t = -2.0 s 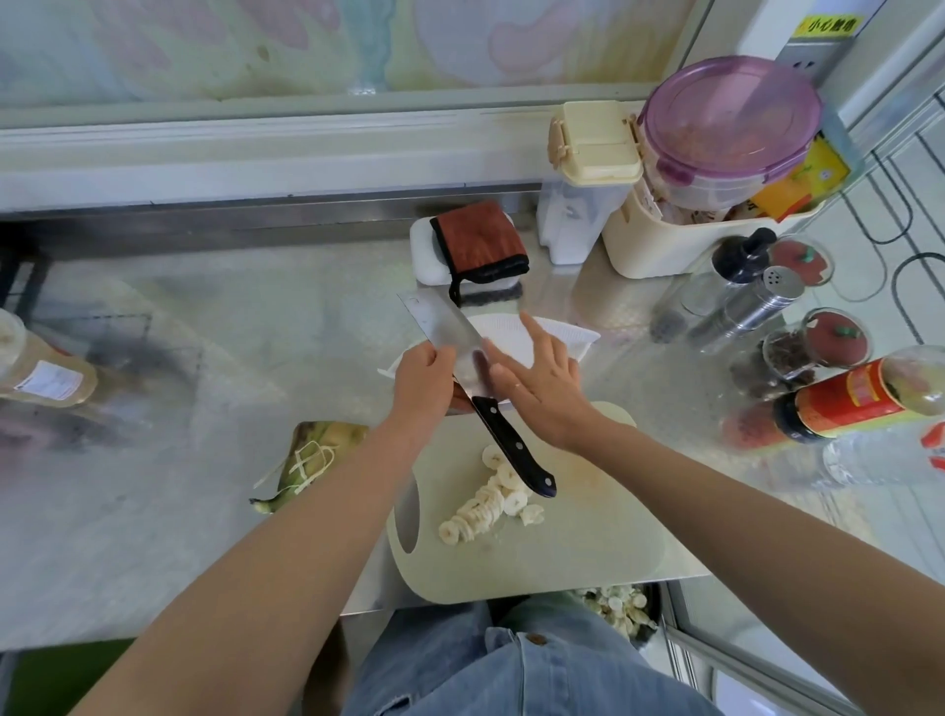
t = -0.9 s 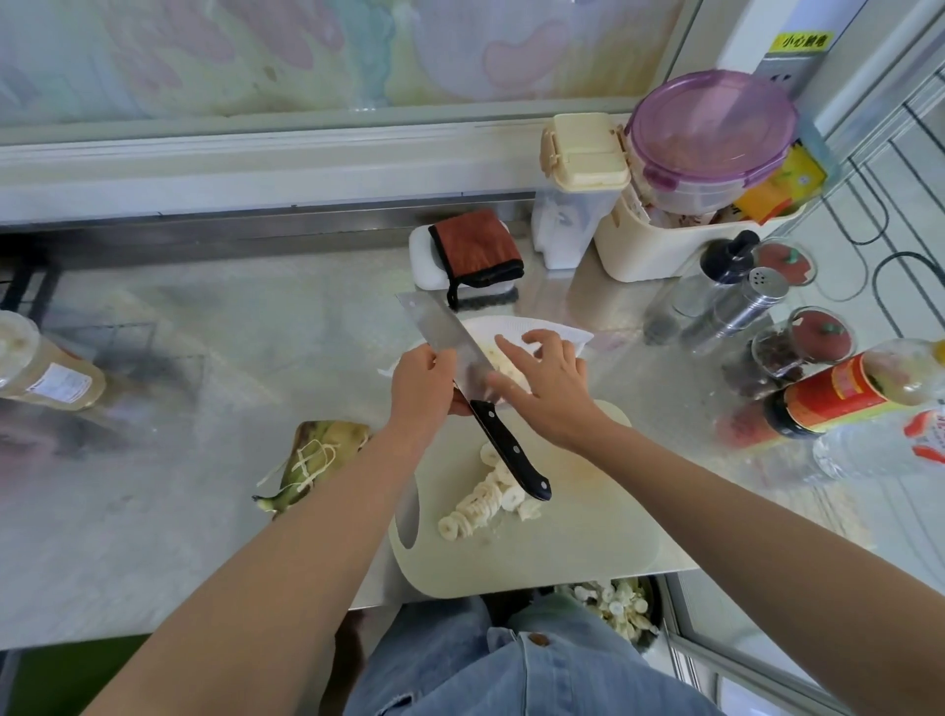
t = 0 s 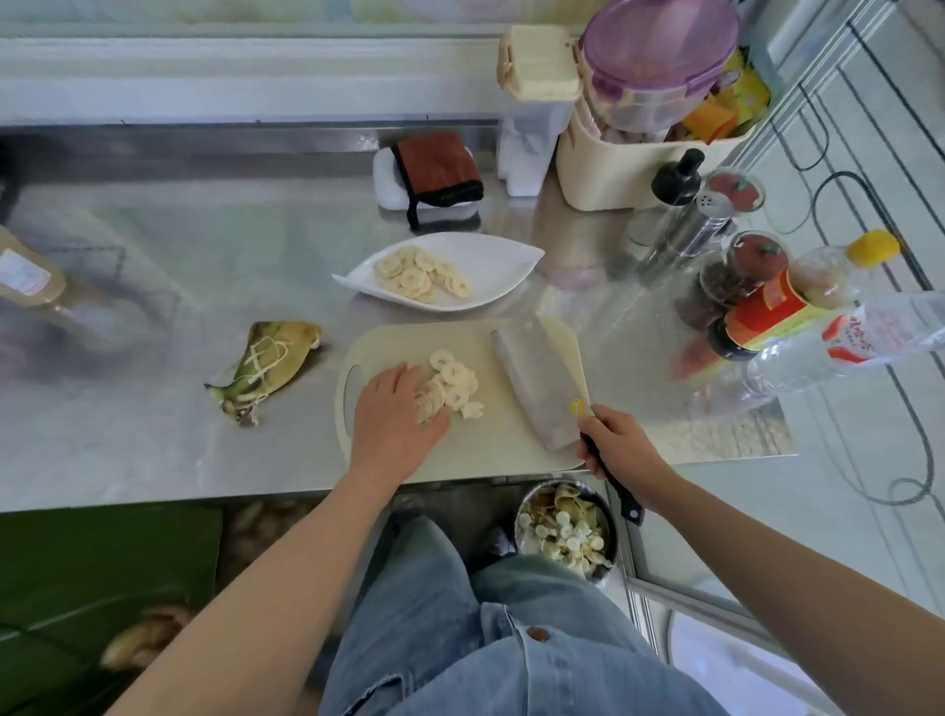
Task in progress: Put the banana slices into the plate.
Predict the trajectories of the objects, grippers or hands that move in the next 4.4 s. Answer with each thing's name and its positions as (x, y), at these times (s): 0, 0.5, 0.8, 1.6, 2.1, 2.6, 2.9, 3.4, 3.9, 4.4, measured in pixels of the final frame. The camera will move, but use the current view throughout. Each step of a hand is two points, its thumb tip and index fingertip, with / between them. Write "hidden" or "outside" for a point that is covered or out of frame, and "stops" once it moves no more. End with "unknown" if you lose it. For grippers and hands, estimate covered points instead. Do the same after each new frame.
cleaver with black handle: (561, 410) (510, 410) (487, 408) (507, 397) (518, 306) (522, 277) (517, 277) (511, 269) (520, 271) (522, 281)
pile of banana slices: (450, 385) (445, 384) (436, 387) (463, 363) (477, 271) (486, 248) (481, 252) (476, 239) (489, 228) (490, 241)
left hand: (445, 404)/(416, 365) (432, 408)/(411, 369) (427, 403)/(411, 370) (448, 374)/(438, 347) (464, 282)/(454, 255) (451, 280)/(447, 261) (442, 301)/(447, 276) (455, 277)/(449, 243) (454, 281)/(468, 267) (472, 257)/(483, 235)
right hand: (580, 422)/(580, 439) (522, 416)/(523, 438) (503, 418)/(508, 437) (530, 408)/(532, 421) (538, 319)/(548, 330) (539, 290)/(544, 302) (534, 289)/(539, 302) (527, 282)/(528, 296) (533, 281)/(535, 297) (537, 292)/(543, 308)

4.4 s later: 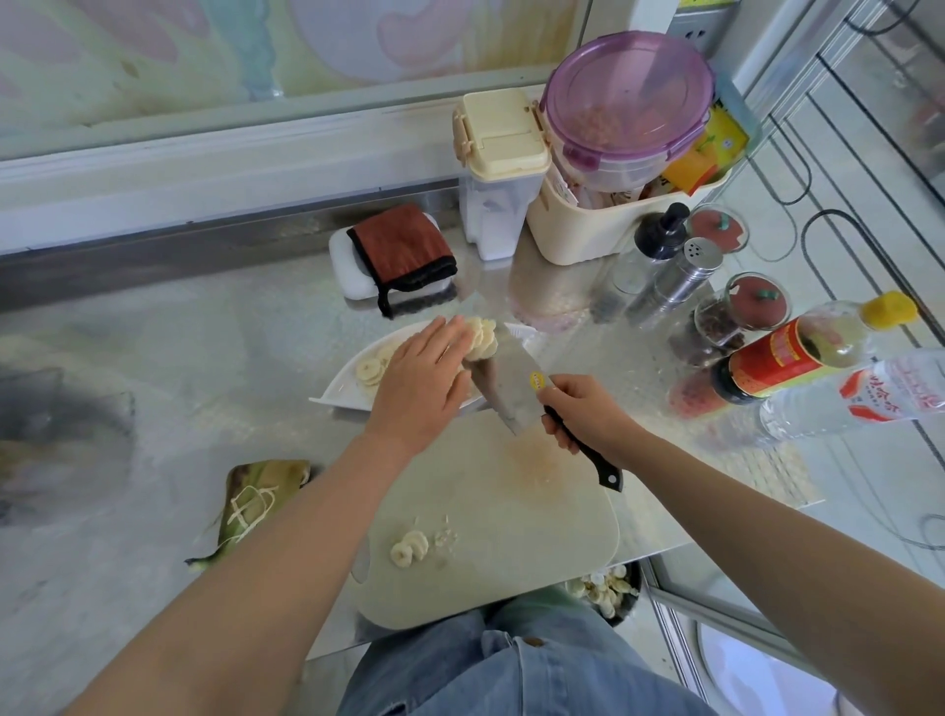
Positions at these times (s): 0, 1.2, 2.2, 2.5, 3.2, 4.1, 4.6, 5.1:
cleaver with black handle: (521, 381) (538, 377) (539, 370) (538, 380) (529, 511) (473, 554) (529, 439) (520, 396)
pile of banana slices: (477, 338) (464, 343) (446, 373) stops
small clump of banana slices: (409, 549) (409, 549) (409, 549) (409, 549) (411, 555) (414, 542) (473, 397) (456, 355)
left hand: (463, 366)/(468, 332) (462, 370)/(466, 349) (462, 369)/(459, 323) (466, 385)/(463, 342) (384, 550)/(389, 529) (410, 554)/(392, 539) (439, 457)/(435, 424) (465, 383)/(468, 356)
right hand: (539, 390)/(549, 410) (557, 386)/(565, 407) (556, 381)/(561, 402) (556, 391)/(563, 409) (552, 511)/(572, 541) (493, 552)/(514, 577) (544, 442)/(559, 467) (531, 398)/(543, 420)

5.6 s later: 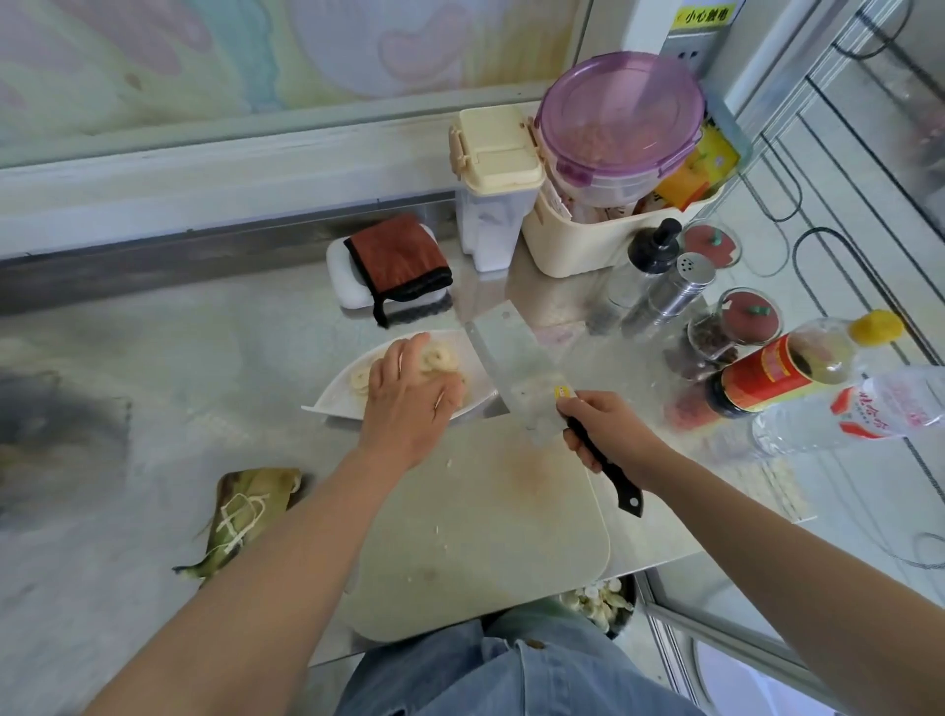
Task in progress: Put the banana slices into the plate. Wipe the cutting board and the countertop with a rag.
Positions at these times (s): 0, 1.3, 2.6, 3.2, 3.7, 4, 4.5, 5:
cleaver with black handle: (543, 394) (499, 373) (417, 419) (402, 409) (586, 413) (642, 458) (632, 457) (633, 458)
left hand: (455, 382)/(457, 392) (434, 367)/(443, 385) (395, 406)/(410, 414) (400, 406)/(406, 420) (475, 464)/(481, 461) (487, 521)/(486, 488) (482, 528)/(484, 491) (375, 387)/(385, 382)
right hand: (555, 396)/(571, 422) (514, 401)/(512, 407) (442, 397)/(419, 368) (430, 484)/(423, 410) (605, 448)/(602, 456) (664, 490)/(657, 504) (644, 508)/(654, 456) (505, 460)/(519, 468)

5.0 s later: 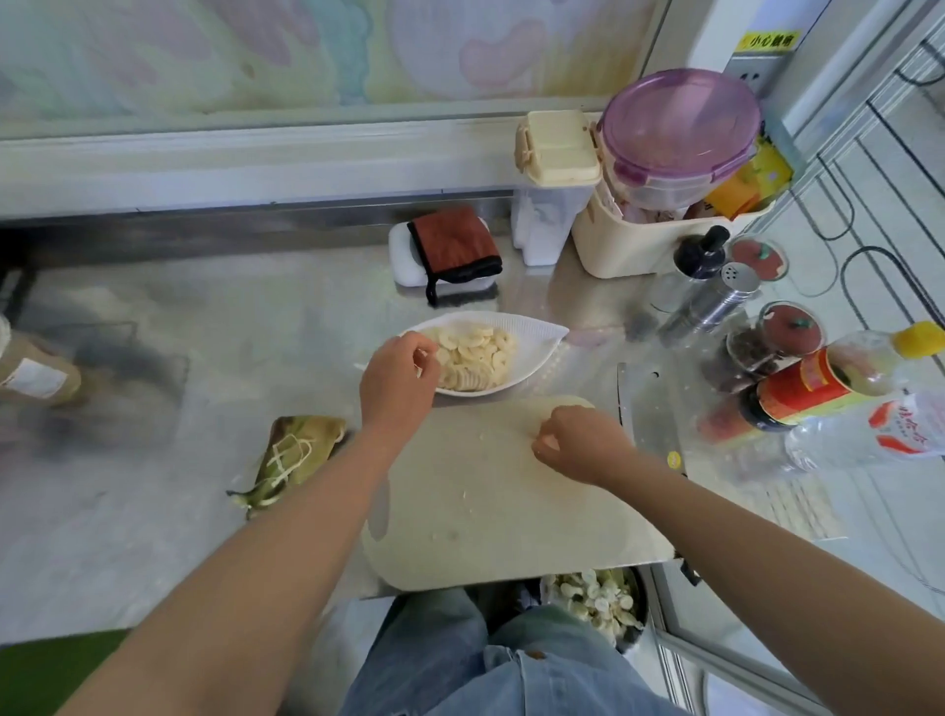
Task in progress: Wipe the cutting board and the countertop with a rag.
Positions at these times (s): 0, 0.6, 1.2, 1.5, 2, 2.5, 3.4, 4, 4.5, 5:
cream plastic cutting board: (509, 490) (509, 490) (509, 490) (509, 490) (509, 490) (509, 490) (499, 485) (468, 522) (502, 601) (565, 711)
red-brown rag with black trim: (455, 247) (456, 243) (468, 257) (526, 342) (578, 481) (523, 549) (538, 493) (525, 531) (590, 645) outside
left hand: (424, 353)/(433, 350) (443, 241)/(443, 239) (444, 247)/(451, 225) (481, 316)/(498, 287) (562, 463)/(582, 468) (510, 516)/(517, 526) (375, 501)/(360, 504) (360, 506)/(363, 498) (405, 600)/(410, 606) (461, 700)/(474, 698)
right hand: (536, 438)/(548, 449) (534, 397)/(546, 409) (546, 306)/(533, 306) (543, 326)/(537, 306) (567, 444)/(571, 431) (509, 514)/(513, 497) (536, 505)/(519, 473) (522, 539)/(528, 493) (572, 637)/(598, 606) outside

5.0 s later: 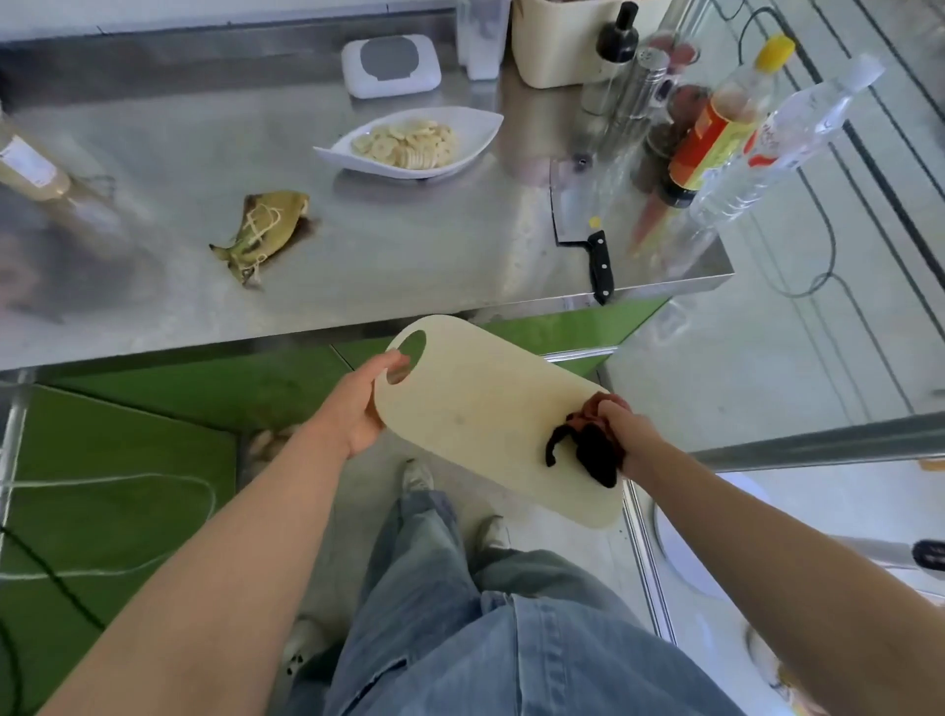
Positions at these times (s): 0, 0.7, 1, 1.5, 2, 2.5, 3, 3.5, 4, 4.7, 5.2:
cream plastic cutting board: (502, 418) (521, 433) (526, 427) (539, 424) (533, 419) (527, 424) (519, 425) (520, 422) (508, 404) (517, 417) (530, 436)
red-brown rag with black trim: (594, 437) (581, 423) (533, 432) (518, 421) (554, 410) (601, 424) (596, 403) (567, 396) (531, 406) (512, 409) (562, 398)
left hand: (405, 357)/(418, 365) (487, 433)/(488, 414) (484, 426)/(456, 350) (483, 427)/(493, 385) (480, 426)/(479, 384) (463, 433)/(460, 391) (452, 431)/(449, 389) (456, 423)/(457, 384) (450, 426)/(443, 386) (448, 426)/(448, 386) (457, 434)/(459, 390)
right hand: (593, 418)/(588, 417) (583, 411)/(592, 396) (531, 440)/(537, 417) (519, 439)/(517, 424) (553, 417)/(553, 405) (607, 416)/(613, 404) (605, 400)/(596, 385) (574, 392)/(566, 373) (540, 406)/(526, 382) (524, 412)/(508, 392) (572, 395)/(562, 377)

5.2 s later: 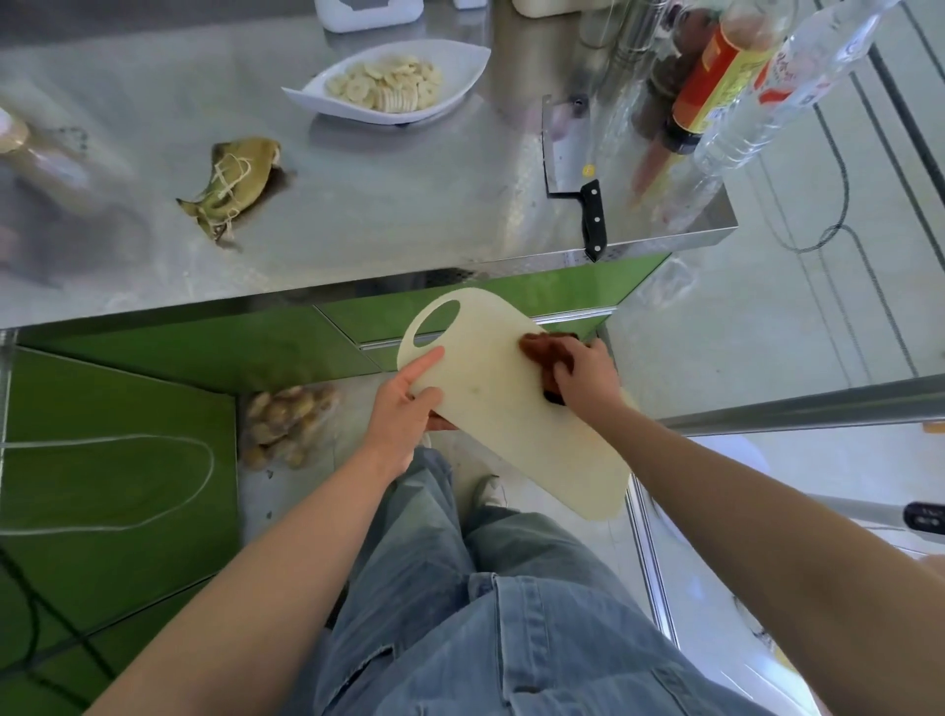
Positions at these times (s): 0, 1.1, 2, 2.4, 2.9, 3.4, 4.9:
cream plastic cutting board: (517, 399) (490, 375) (399, 253) (254, 142) (43, 124) (100, 71) (140, 73)
red-brown rag with black trim: (551, 360) (620, 434) (555, 332) (393, 230) (323, 191) (337, 184) (367, 208)
leaf-wrapped rice dumpling: (233, 183) (233, 183) (233, 183) (233, 183) (233, 183) (233, 183) (194, 197)
left hand: (439, 396)/(442, 352) (408, 401)/(399, 360) (361, 296)/(361, 294) (284, 219)/(265, 201) (104, 168)/(88, 171) (139, 105)/(155, 105) (193, 197)/(191, 188)
right hand: (561, 358)/(551, 339) (581, 373)/(583, 409) (513, 283)/(497, 286) (371, 163)/(353, 180) (306, 150)/(313, 168) (324, 144)/(336, 164) (347, 223)/(378, 171)

